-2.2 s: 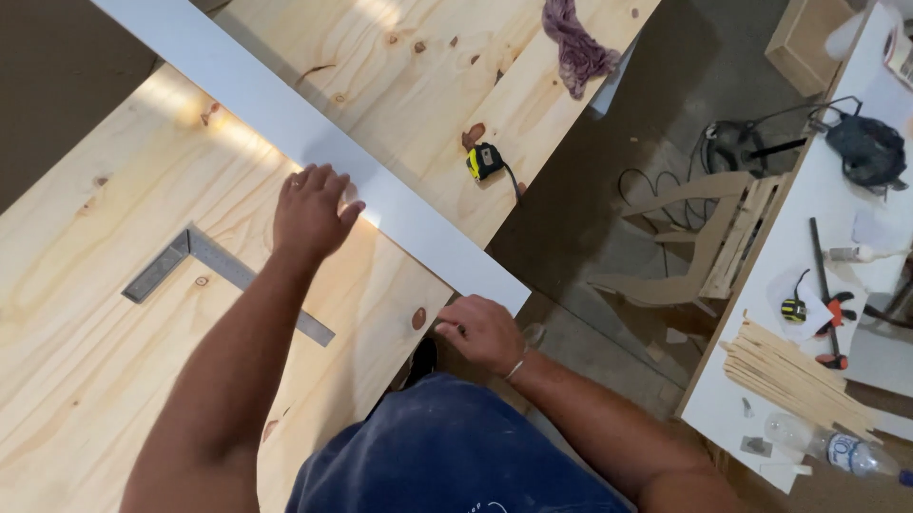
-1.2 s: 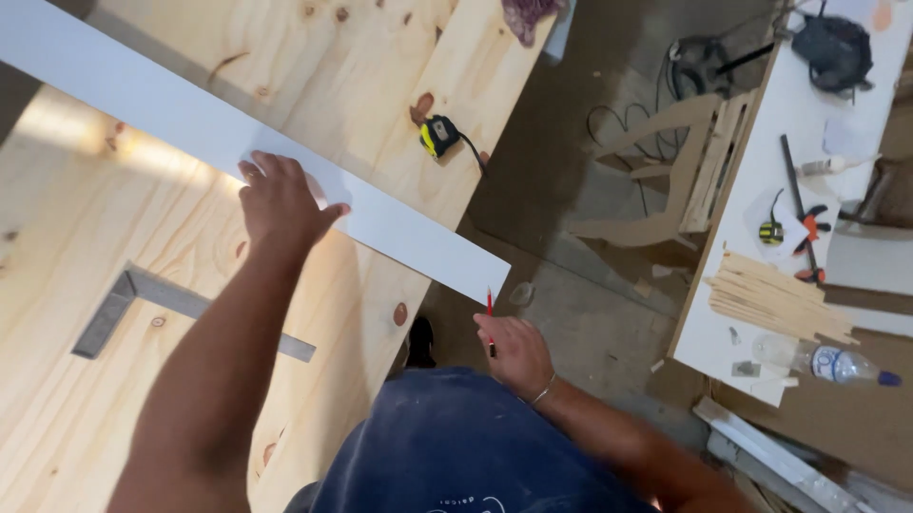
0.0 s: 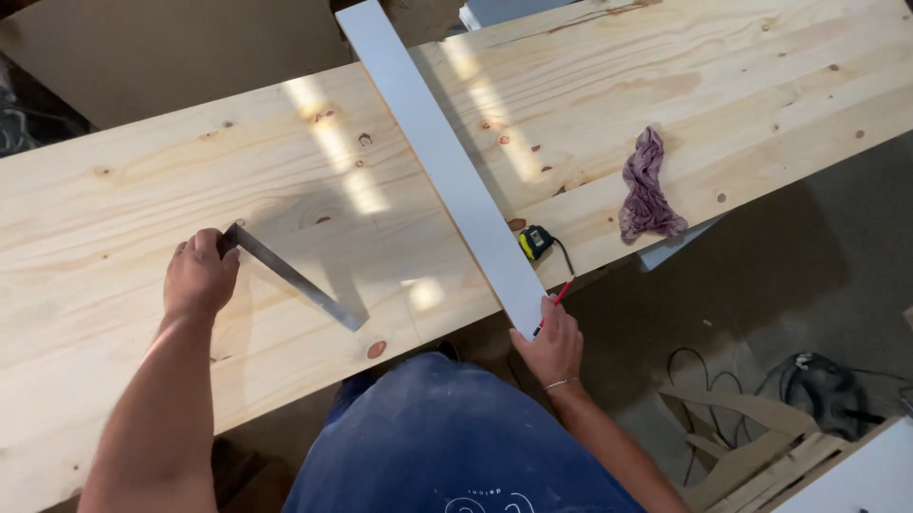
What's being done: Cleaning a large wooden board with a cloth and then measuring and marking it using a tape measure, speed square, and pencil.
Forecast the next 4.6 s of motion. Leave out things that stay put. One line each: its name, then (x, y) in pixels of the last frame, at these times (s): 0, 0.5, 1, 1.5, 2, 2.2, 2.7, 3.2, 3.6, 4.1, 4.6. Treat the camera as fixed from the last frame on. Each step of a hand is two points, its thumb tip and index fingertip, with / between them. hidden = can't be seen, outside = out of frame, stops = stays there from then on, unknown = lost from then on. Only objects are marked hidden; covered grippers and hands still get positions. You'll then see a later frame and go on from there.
long white laminated strip: (445, 160) (463, 182) (461, 197) (461, 197) (461, 197) (461, 197) (461, 197) (461, 197) (464, 193) (453, 195) (415, 205)
metal try square: (280, 266) (301, 316) (410, 317) (420, 304) (410, 305) (402, 309) stops
red pencil: (558, 301) (501, 327) (446, 352) (450, 338) (439, 345) (431, 350) (437, 348) (452, 340) (558, 273) (550, 320) (497, 321)
left hand: (238, 256)/(215, 246) (272, 357)/(260, 351) (419, 375)/(414, 369) (413, 372)/(402, 352) (403, 374)/(394, 363) (392, 376)/(386, 364) (389, 376)/(384, 363) (392, 372)/(396, 355) stops
right hand: (515, 334)/(545, 298) (511, 326)/(509, 320) (431, 359)/(440, 372) (436, 349)/(440, 359) (427, 360)/(429, 366) (415, 361)/(417, 367) (421, 359)/(422, 363) (435, 351)/(440, 362) (537, 285)/(555, 271) (536, 319)/(545, 329) (482, 321)/(494, 330)

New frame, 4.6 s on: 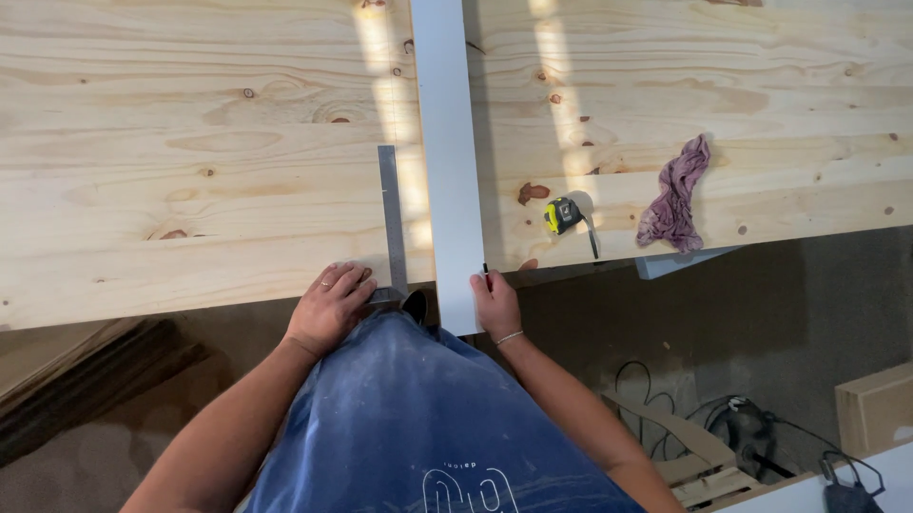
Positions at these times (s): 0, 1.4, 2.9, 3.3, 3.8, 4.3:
long white laminated strip: (448, 128) (429, 157) (411, 148) (410, 147) (455, 130) (558, 104)
metal try square: (395, 239) (394, 236) (395, 235) (395, 234) (399, 248) (464, 204)
red pencil: (488, 281) (438, 318) (426, 320) (425, 319) (485, 313) (586, 239)
left hand: (370, 303)/(373, 283) (367, 301)/(373, 283) (371, 300)/(374, 283) (369, 300)/(374, 283) (370, 314)/(371, 293) (435, 263)/(436, 249)
right hand: (473, 276)/(481, 288) (408, 319)/(460, 272) (404, 329)/(438, 277) (401, 323)/(442, 273) (457, 314)/(510, 277) (562, 238)/(597, 216)

